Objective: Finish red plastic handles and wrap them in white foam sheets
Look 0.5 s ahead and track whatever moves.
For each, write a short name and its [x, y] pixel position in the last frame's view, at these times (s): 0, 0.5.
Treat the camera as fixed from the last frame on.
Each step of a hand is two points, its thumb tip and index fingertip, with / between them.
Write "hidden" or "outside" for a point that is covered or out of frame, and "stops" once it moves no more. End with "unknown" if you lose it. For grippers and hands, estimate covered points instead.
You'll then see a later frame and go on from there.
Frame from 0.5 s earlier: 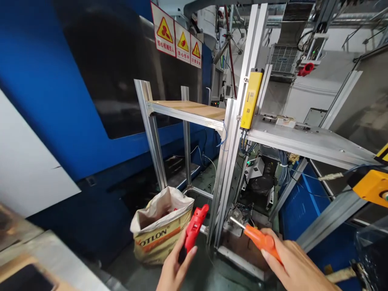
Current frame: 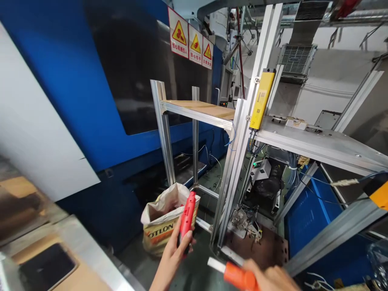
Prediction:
red plastic handle with black grip: [187, 219] [176, 236]
left hand: [191, 230]/[184, 216] [170, 248]/[170, 233]
right hand: [254, 281]/[246, 268] [236, 278]/[231, 268]

